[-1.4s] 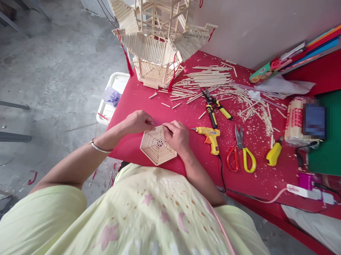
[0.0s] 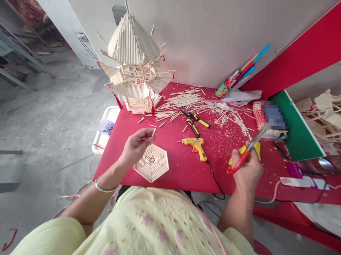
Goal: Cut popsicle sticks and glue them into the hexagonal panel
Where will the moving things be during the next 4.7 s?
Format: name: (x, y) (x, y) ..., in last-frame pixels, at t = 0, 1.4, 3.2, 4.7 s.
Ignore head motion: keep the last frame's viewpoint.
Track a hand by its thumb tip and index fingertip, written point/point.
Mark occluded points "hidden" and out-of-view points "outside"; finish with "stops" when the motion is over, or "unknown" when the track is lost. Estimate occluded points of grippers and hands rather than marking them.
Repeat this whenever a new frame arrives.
red and yellow handled scissors: (248, 148) (159, 142) (226, 144) (226, 144)
yellow utility knife: (258, 147) (258, 147) (252, 139) (174, 137)
short wooden stick: (153, 132) (150, 134) (175, 132) (158, 133)
left hand: (154, 138)/(155, 132) (149, 136)/(154, 135) (179, 133)/(175, 133) (161, 134)/(164, 133)
right hand: (232, 148)/(241, 143) (160, 148)/(160, 138) (247, 144)/(252, 141) (175, 143)/(172, 130)

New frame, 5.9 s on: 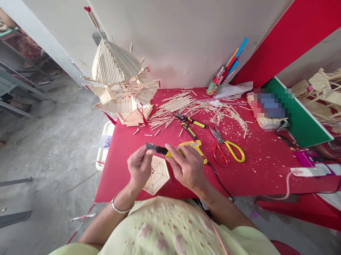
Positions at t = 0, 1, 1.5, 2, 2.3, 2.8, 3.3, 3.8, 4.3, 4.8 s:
red and yellow handled scissors: (223, 144) (223, 144) (223, 144) (223, 144) (223, 144) (223, 144) (230, 144) (168, 160) (161, 159) (162, 160)
yellow utility knife: (167, 152) (167, 152) (166, 153) (165, 154) (169, 152) (171, 131) stops
short wooden stick: hidden hidden hidden hidden hidden (159, 142) (156, 143) (149, 150) (145, 152) (146, 153)
left hand: (151, 150)/(153, 151) (153, 150)/(156, 148) (152, 149)/(155, 152) (151, 149)/(154, 152) (152, 145)/(157, 150) (159, 144)/(162, 145) (157, 144)/(157, 145) (148, 150)/(150, 152) (146, 150)/(148, 154) (147, 152)/(148, 158)
right hand: (169, 157)/(166, 143) (168, 157)/(164, 145) (167, 158)/(162, 147) (166, 157)/(162, 146) (171, 156)/(165, 146) (185, 130)/(184, 123) (229, 152)/(239, 139) (166, 167)/(170, 148) (157, 169)/(160, 148) (157, 170)/(161, 153)

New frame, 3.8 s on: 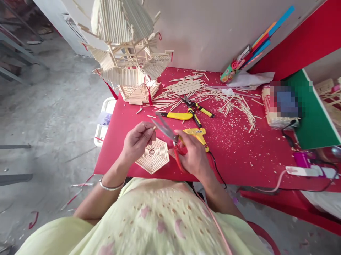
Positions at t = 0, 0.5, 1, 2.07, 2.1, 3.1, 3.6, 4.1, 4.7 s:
red and yellow handled scissors: (175, 141) (165, 138) (166, 141) (219, 130) (216, 128) (165, 133) (160, 140) (160, 143) (160, 146)
short wooden stick: (153, 129) (148, 131) (149, 133) (145, 128) (144, 127) (151, 133) (148, 135) (149, 135) (147, 137)
left hand: (153, 129)/(154, 131) (150, 130)/(152, 135) (151, 132)/(151, 138) (148, 126)/(146, 130) (148, 126)/(145, 130) (154, 135)/(153, 134) (153, 134)/(152, 133) (154, 135)/(151, 135) (150, 138)/(150, 138)
right hand: (170, 149)/(176, 131) (159, 150)/(165, 130) (159, 151)/(165, 135) (210, 134)/(223, 127) (206, 135)/(218, 128) (164, 140)/(169, 129) (162, 147)/(162, 134) (162, 149)/(161, 137) (162, 152)/(158, 142)

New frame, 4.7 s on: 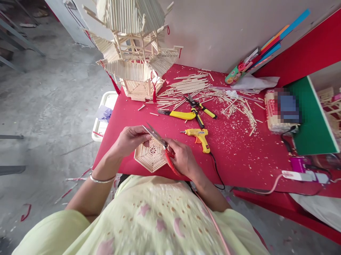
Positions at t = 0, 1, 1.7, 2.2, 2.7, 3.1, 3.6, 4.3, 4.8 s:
red and yellow handled scissors: (166, 147) (166, 147) (170, 146) (169, 146) (168, 147) (172, 146) (222, 136) (208, 128) (208, 128)
left hand: (154, 137)/(154, 137) (151, 138)/(152, 137) (156, 138)/(157, 137) (157, 137)/(157, 136) (155, 137)/(155, 138) (158, 137)/(157, 136) (150, 133)/(148, 132) (149, 134)/(147, 134) (148, 135)/(146, 136)
right hand: (164, 151)/(161, 141) (167, 154)/(160, 142) (169, 151)/(165, 138) (169, 152)/(165, 139) (170, 154)/(163, 140) (169, 150)/(166, 140) (219, 138)/(228, 132) (185, 138)/(185, 130) (158, 151)/(152, 145)

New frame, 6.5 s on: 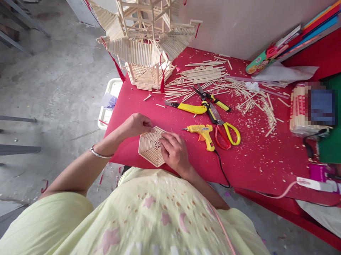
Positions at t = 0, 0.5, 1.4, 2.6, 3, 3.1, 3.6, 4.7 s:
right hand: (163, 146)/(157, 140) (163, 145)/(158, 140) (164, 145)/(157, 140) (163, 145)/(157, 140) (163, 145)/(156, 140) (162, 146)/(156, 141) (161, 146)/(155, 141) (196, 136)/(194, 127)

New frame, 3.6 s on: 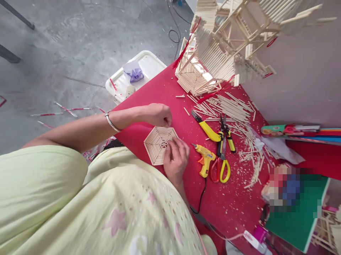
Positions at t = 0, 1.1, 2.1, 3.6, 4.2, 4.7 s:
red and yellow handled scissors: (222, 160) (222, 160) (198, 150) (183, 136) (210, 147) (231, 174)
short wooden stick: hidden (168, 125) (195, 130) (188, 118) (185, 123) (171, 125)
left hand: (164, 125)/(167, 128) (169, 127)/(165, 126) (194, 133)/(194, 133) (189, 122)/(188, 126) (186, 125)/(183, 123) (170, 127)/(167, 127)
right hand: (170, 148)/(167, 140) (207, 159)/(208, 150) (192, 156)/(211, 144) (181, 140)/(188, 130) (209, 147)/(218, 141) (226, 174)/(240, 174)

